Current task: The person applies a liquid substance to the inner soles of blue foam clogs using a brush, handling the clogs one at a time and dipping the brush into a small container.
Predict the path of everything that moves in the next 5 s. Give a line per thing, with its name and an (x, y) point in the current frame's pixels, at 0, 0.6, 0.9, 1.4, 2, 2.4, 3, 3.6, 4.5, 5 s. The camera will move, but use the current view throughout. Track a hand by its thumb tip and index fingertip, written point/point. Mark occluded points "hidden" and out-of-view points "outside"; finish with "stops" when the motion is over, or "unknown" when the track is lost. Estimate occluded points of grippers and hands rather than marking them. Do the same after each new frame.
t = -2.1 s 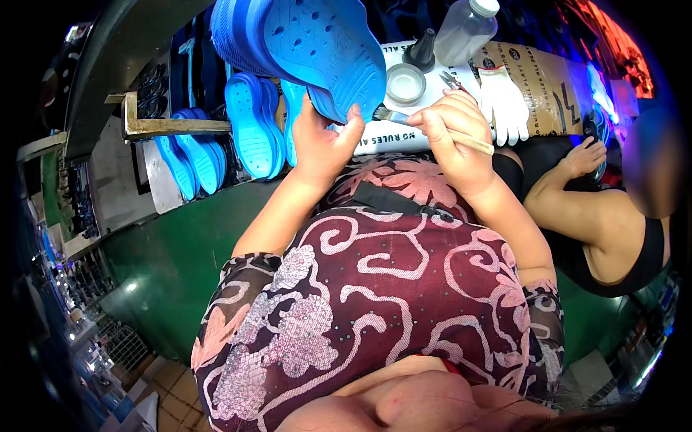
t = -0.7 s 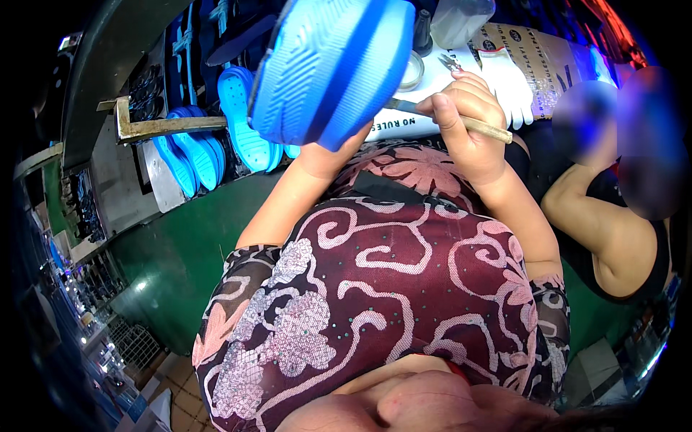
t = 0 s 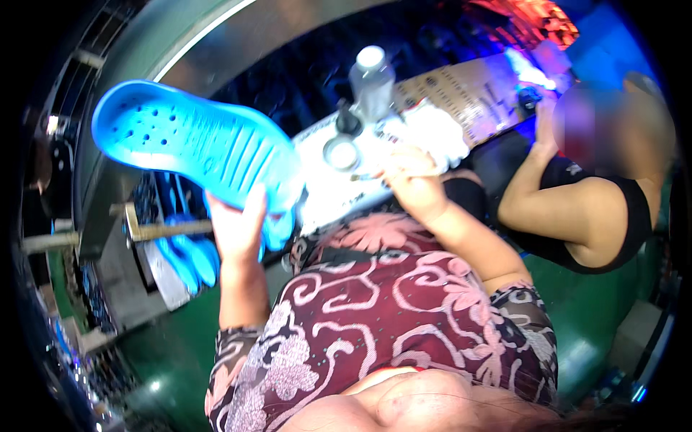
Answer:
wooden-handled brush: (391, 173) (408, 177) (390, 171) (392, 172) (386, 162) (358, 197) (355, 197) (365, 199) (383, 189) (395, 186)
blue foam clog sole: (220, 214) (220, 214) (220, 214) (222, 224) (209, 208) (239, 177) (248, 178) (238, 183) (225, 182) (543, 56)
left hand: (263, 192)/(236, 163) outside (244, 164)/(241, 150) (232, 253)/(223, 248) (263, 225)/(255, 213) (298, 204)/(283, 190) (304, 207)/(292, 194) (301, 201)/(285, 187) (296, 195)/(274, 178) (341, 157)/(360, 108)
right hand: (382, 168)/(384, 180) (400, 163)/(397, 175) (383, 159)/(375, 170) (388, 153)/(384, 168) (380, 142)/(373, 159) (343, 189)/(349, 196) (338, 189)/(346, 196) (345, 192)/(354, 195) (370, 174)/(370, 188) (390, 170)/(388, 180)

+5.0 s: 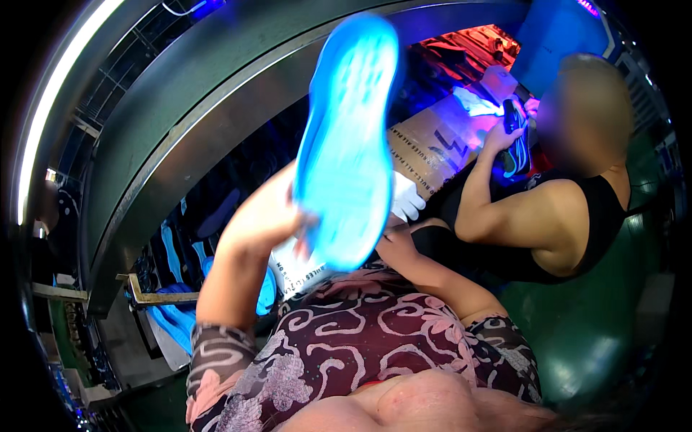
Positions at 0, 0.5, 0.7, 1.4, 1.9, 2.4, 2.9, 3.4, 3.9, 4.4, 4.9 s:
wooden-handled brush: (370, 237) (379, 234) (363, 238) (363, 239) (347, 242) (335, 251) (344, 247) (341, 252) (341, 253) (375, 239) (383, 236)
blue foam clog sole: (266, 289) (266, 289) (266, 289) (246, 268) (217, 248) (231, 237) (243, 235) (237, 235) (239, 251) (247, 205) hidden
left hand: (315, 214)/(328, 177) (293, 122)/(317, 109) (243, 250)/(235, 234) (247, 287)/(251, 287) (276, 263)/(268, 249) (288, 258)/(282, 248) (295, 263)/(285, 253) (297, 258)/(287, 248) (297, 256)/(285, 239) (257, 262)/(255, 224) outside
right hand: (364, 223)/(364, 233) (373, 221)/(368, 234) (357, 226)/(352, 240) (355, 227)/(352, 241) (342, 224)/(339, 240) (323, 243)/(331, 251) (330, 239)/(336, 247) (325, 251)/(334, 253) (326, 248)/(334, 255) (368, 227)/(365, 238) (376, 224)/(374, 236)

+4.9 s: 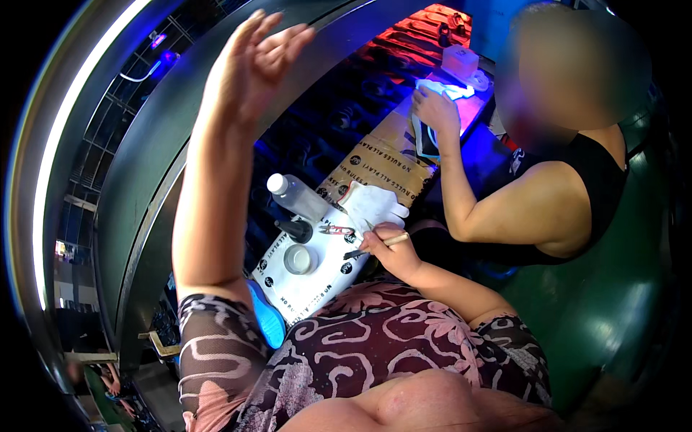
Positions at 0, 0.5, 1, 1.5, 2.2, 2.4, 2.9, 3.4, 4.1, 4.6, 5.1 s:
wooden-handled brush: (376, 245) (357, 254) (362, 256) (363, 249) (362, 260) (357, 261) (316, 260) (304, 263) (305, 288) (305, 305) (306, 300)
blue foam clog sole: (231, 344) (231, 344) (231, 344) (231, 344) (231, 344) (231, 344) (231, 344) (233, 344) (210, 319) (224, 316) (229, 317)
left hand: (258, 17)/(279, 17) (125, 138)/(124, 147) (118, 153)/(119, 156) (121, 153)/(122, 156) unknown
right hand: (366, 236)/(368, 248) (347, 242)/(345, 256) (350, 239)/(345, 262) (352, 234)/(348, 256) (359, 241)/(356, 257) (355, 243)/(352, 258) (309, 252)/(314, 259) (296, 264)/(302, 263) (293, 277)/(297, 286) (293, 303)/(303, 306) (293, 300)/(303, 301)

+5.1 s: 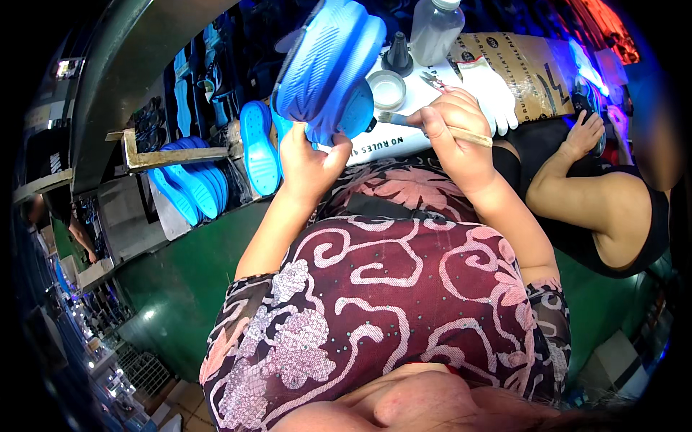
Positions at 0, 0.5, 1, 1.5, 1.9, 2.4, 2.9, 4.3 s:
wooden-handled brush: (435, 127) (425, 131) (425, 131) (458, 122) (446, 129) (450, 129) (489, 115) (469, 117)
blue foam clog sole: (330, 73) (317, 86) (324, 82) (325, 73) (340, 75) (328, 75) (330, 100) hidden
left hand: (337, 132)/(329, 109) (343, 131)/(335, 104) (341, 129)/(334, 103) (339, 115)/(315, 89) (348, 130)/(320, 90) (344, 128)/(319, 91) (331, 116)/(337, 116) (267, 103)/(265, 88)
right hand: (419, 116)/(421, 125) (410, 120)/(410, 129) (412, 117)/(412, 128) (464, 98)/(443, 112) (443, 107)/(432, 122) (453, 107)/(439, 120) (513, 97)/(485, 104) (480, 101)/(461, 108)

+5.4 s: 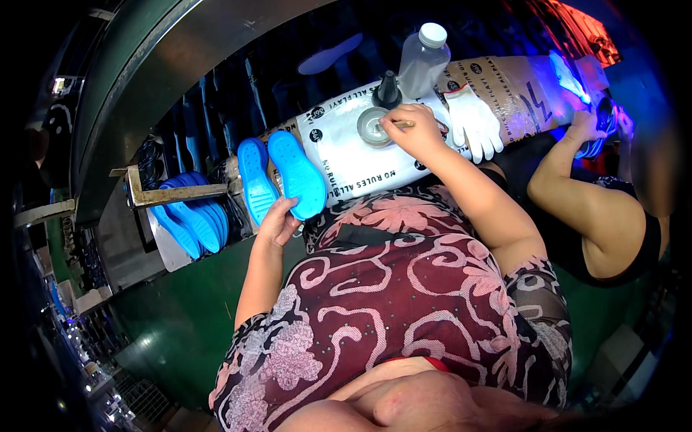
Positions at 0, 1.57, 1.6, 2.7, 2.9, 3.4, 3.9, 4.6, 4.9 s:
wooden-handled brush: (394, 124) (426, 173) (422, 173) (416, 173) (419, 172) (458, 154) (463, 150) (472, 153) (468, 154)
blue foam clog sole: (297, 175) (324, 123) (325, 124) (308, 175) (335, 187) (292, 121) (313, 142) (567, 49) hidden
blue foam clog sole: (256, 180) (256, 180) (256, 180) (256, 180) (256, 180) (256, 180) (256, 180) (244, 185) (242, 186)
left hand: (295, 196)/(298, 192) (351, 168)/(341, 150) (351, 168)/(342, 149) (345, 172)/(336, 149) (348, 167)/(339, 147) (336, 154)/(320, 138) (318, 154)/(326, 147) (518, 90)/(501, 50) unknown
right hand: (387, 120)/(391, 120) (413, 162)/(416, 169) (412, 163)/(414, 170) (404, 164)/(409, 171) (408, 160)/(410, 168) (468, 133)/(448, 145) (475, 130)/(457, 140) (473, 134)/(457, 145) (477, 138)/(460, 148)

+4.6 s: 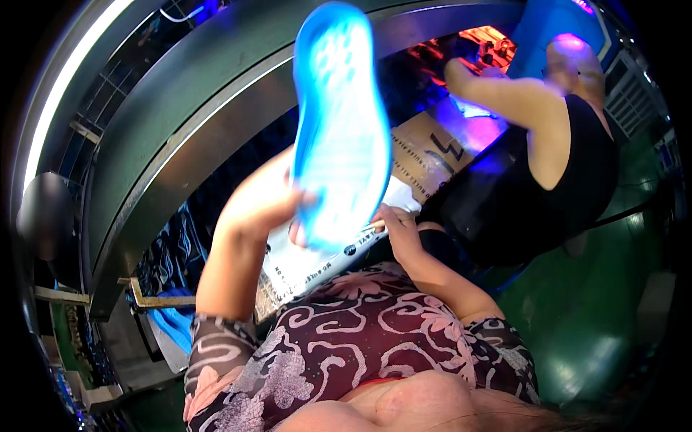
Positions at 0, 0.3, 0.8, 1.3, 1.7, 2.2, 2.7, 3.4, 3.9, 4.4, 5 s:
wooden-handled brush: (385, 221) (383, 224) (376, 221) (315, 223) (309, 221) (316, 216) (301, 258) (302, 259) (302, 265) (307, 265) (327, 247)
blue foam clog sole: (339, 127) outside hidden hidden hidden hidden hidden hidden hidden hidden hidden
blue foam clog sole: (228, 297) (226, 299) (224, 300) (233, 294) (248, 293) (229, 266) (223, 239) (237, 243) (245, 245) (261, 244) (231, 243)
left hand: (315, 180)/(332, 146) (347, 8)/(356, 12) (224, 310)/(204, 299) (245, 322)/(242, 320) (243, 310)/(256, 308) (252, 289)/(249, 280) (260, 273)/(250, 262) (270, 279)/(257, 267) (271, 278)/(255, 267) (279, 276)/(255, 262) (262, 270)/(250, 258)
right hand: (379, 206)/(371, 220) (385, 208)/(375, 222) (363, 210)/(355, 223) (305, 222)/(310, 223) (300, 219)/(305, 219) (310, 203)/(311, 215) (290, 252)/(296, 258) (289, 254)/(299, 257) (288, 263)/(298, 265) (290, 259)/(300, 265) (319, 232)/(321, 243)

